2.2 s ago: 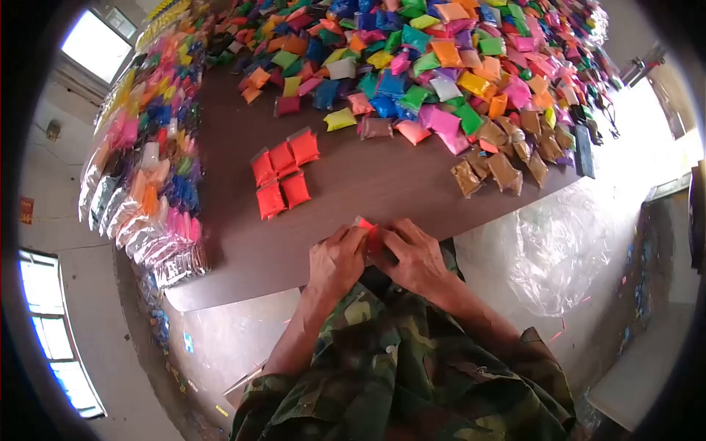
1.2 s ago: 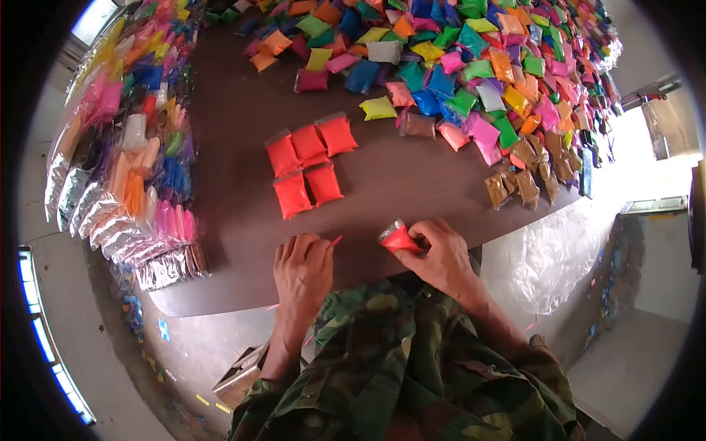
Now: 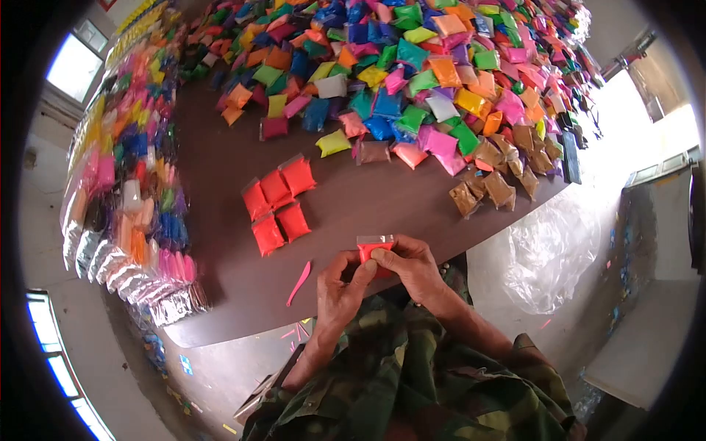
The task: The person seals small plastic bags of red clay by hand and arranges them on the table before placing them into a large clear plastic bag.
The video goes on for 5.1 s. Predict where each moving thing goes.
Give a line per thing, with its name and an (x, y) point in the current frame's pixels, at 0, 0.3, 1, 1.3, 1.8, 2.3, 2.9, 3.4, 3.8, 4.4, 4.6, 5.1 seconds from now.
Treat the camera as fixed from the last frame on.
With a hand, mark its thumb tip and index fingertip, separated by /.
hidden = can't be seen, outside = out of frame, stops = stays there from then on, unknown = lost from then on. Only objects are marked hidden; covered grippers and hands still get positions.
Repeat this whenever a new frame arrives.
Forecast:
left hand: (370, 264)/(370, 259) (373, 256)/(370, 255) (380, 269)/(376, 266) (376, 264)/(376, 264) (374, 264)/(373, 266) (382, 269)/(378, 262) (373, 267)/(371, 262) (382, 268)/(378, 263) (372, 270)/(371, 264) (370, 270)/(368, 269) (369, 269)/(367, 263) (371, 269)/(367, 273)
right hand: (378, 252)/(371, 248) (387, 252)/(376, 252) (393, 257)/(382, 257) (391, 259)/(381, 259) (386, 263)/(379, 263) (388, 256)/(382, 255) (387, 262)/(380, 262) (391, 252)/(382, 253) (387, 260)/(378, 256) (384, 265)/(375, 259) (384, 264)/(376, 261) (382, 264)/(376, 265)

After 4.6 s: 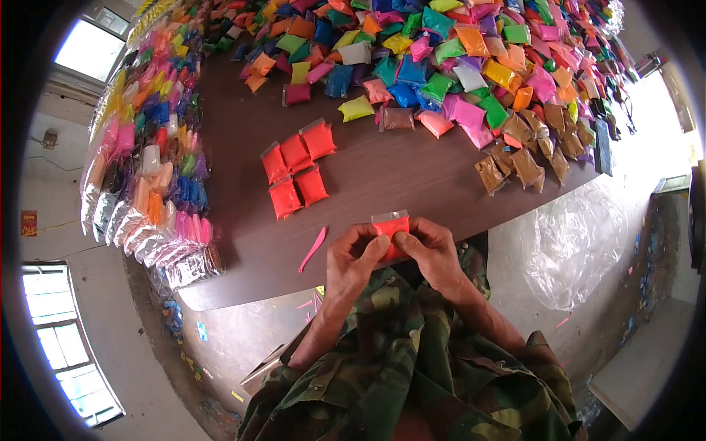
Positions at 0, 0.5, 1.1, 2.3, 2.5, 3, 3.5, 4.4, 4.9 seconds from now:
left hand: (383, 238)/(383, 232) (386, 238)/(381, 243) (384, 236)/(385, 235) (395, 248)/(390, 240) (389, 248)/(388, 240) (390, 250)/(386, 241) (382, 245)/(380, 242) stops

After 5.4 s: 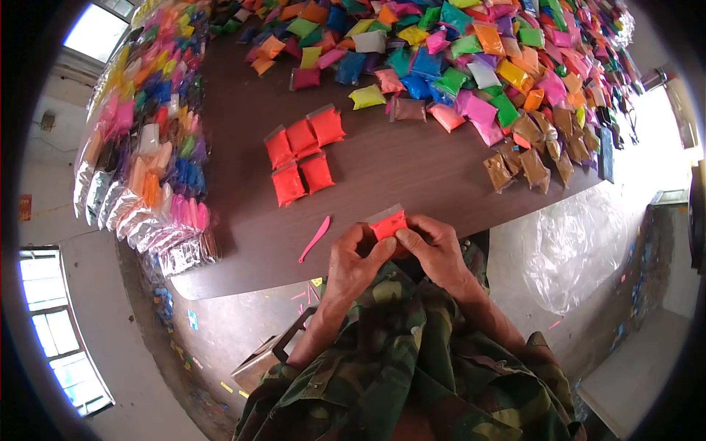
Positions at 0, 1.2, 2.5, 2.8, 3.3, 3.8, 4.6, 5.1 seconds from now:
small bag of red clay: (388, 225) (405, 196) (408, 201) (412, 201) (330, 181) (310, 171) stops
left hand: (388, 239)/(382, 240) (310, 241)/(300, 233) (316, 238)/(305, 229) (316, 239)/(304, 231) (314, 239)/(301, 231) (314, 238)/(302, 230) (313, 240)/(303, 231) (317, 241)/(306, 234)
right hand: (403, 229)/(393, 224) (398, 236)/(399, 198) (408, 237)/(407, 202) (420, 222)/(414, 199) (340, 198)/(327, 178) (317, 189)/(307, 170) (360, 194)/(353, 170) (382, 195)/(377, 174)

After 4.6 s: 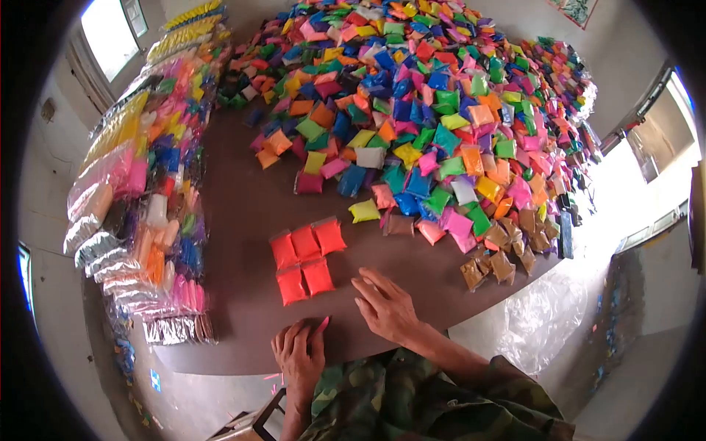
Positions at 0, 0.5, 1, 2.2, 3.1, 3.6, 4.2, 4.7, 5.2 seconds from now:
small bag of red clay: hidden hidden (541, 155) (530, 159) (390, 325) (377, 342) (404, 350) (401, 353) (405, 335)
left hand: (316, 335)/(308, 328) (317, 336)/(308, 330) (317, 333)/(309, 324) (316, 330)/(308, 324) (345, 346)/(327, 330) (368, 338)/(364, 339) (380, 342)/(377, 346) (372, 333)/(371, 347) (371, 335)/(372, 339)
right hand: (361, 299)/(358, 281) (379, 300)/(376, 283) (445, 259)/(446, 244) (530, 166)/(531, 164) (399, 314)/(379, 321) (374, 345)/(373, 343) (386, 360)/(386, 363) (383, 360)/(384, 363) (391, 344)/(382, 343)

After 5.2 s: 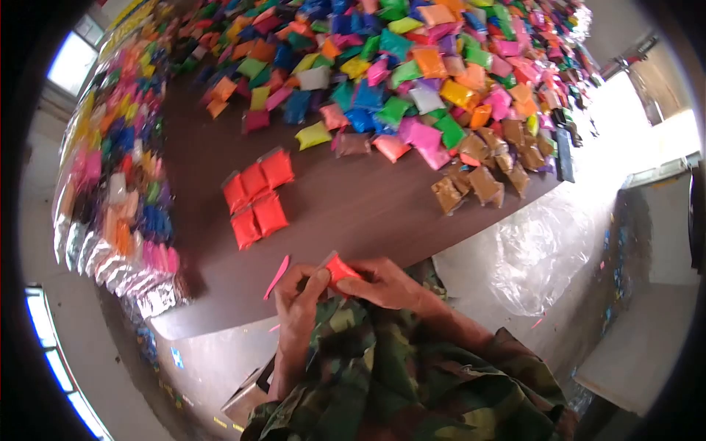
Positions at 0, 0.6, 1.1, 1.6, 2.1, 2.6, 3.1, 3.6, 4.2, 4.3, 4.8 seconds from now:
small bag of red clay: (340, 272) (335, 281) (336, 283) (340, 284) (338, 270) (343, 269) (337, 270) (336, 278) (341, 264) (343, 261) (329, 263)
left hand: (322, 273)/(325, 278) (326, 281)/(328, 281) (329, 281)/(329, 282) (328, 280)/(331, 283) (330, 279)/(332, 278) (342, 283)/(338, 278) (335, 282)/(333, 282) (330, 282)/(328, 286) (336, 279)/(338, 277) (339, 280)/(340, 277) (327, 282)/(329, 278)
right hand: (341, 282)/(335, 282) (335, 292)/(333, 290) (335, 296)/(341, 296) (337, 297)/(340, 290) (345, 279)/(342, 282) (348, 266)/(344, 270) (342, 274)/(339, 274) (341, 274)/(340, 271) (342, 270)/(333, 264) (348, 266)/(339, 259) (328, 271)/(325, 257)

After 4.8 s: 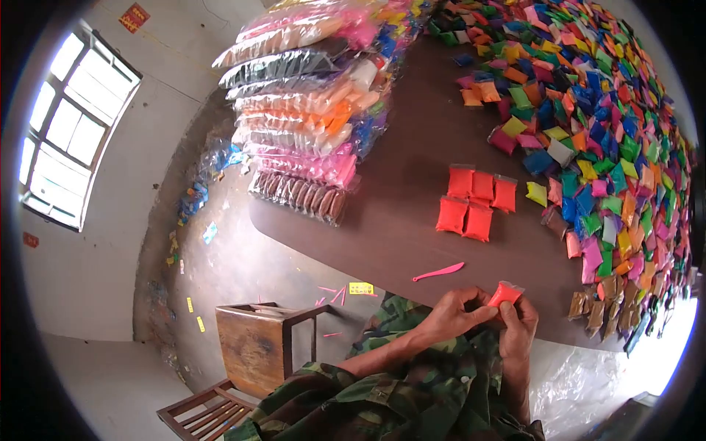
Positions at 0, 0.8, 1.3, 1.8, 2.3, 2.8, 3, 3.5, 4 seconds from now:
small bag of red clay: (505, 295) (451, 279) (429, 275) (450, 287) (467, 314) (476, 314) (482, 314) (494, 339) (479, 342)
left hand: (492, 308)/(489, 305) (439, 284)/(440, 285) (424, 271)/(426, 269) (441, 299)/(443, 290) (459, 324)/(460, 313) (466, 327)/(463, 317) (470, 334)/(470, 322) (482, 358)/(482, 349) (472, 347)/(470, 343)
right hand: (505, 302)/(503, 289) (452, 282)/(448, 274) (431, 277)/(429, 267) (451, 293)/(446, 284) (469, 320)/(466, 308) (479, 328)/(473, 311) (484, 325)/(478, 310) (494, 352)/(488, 336) (484, 352)/(476, 338)

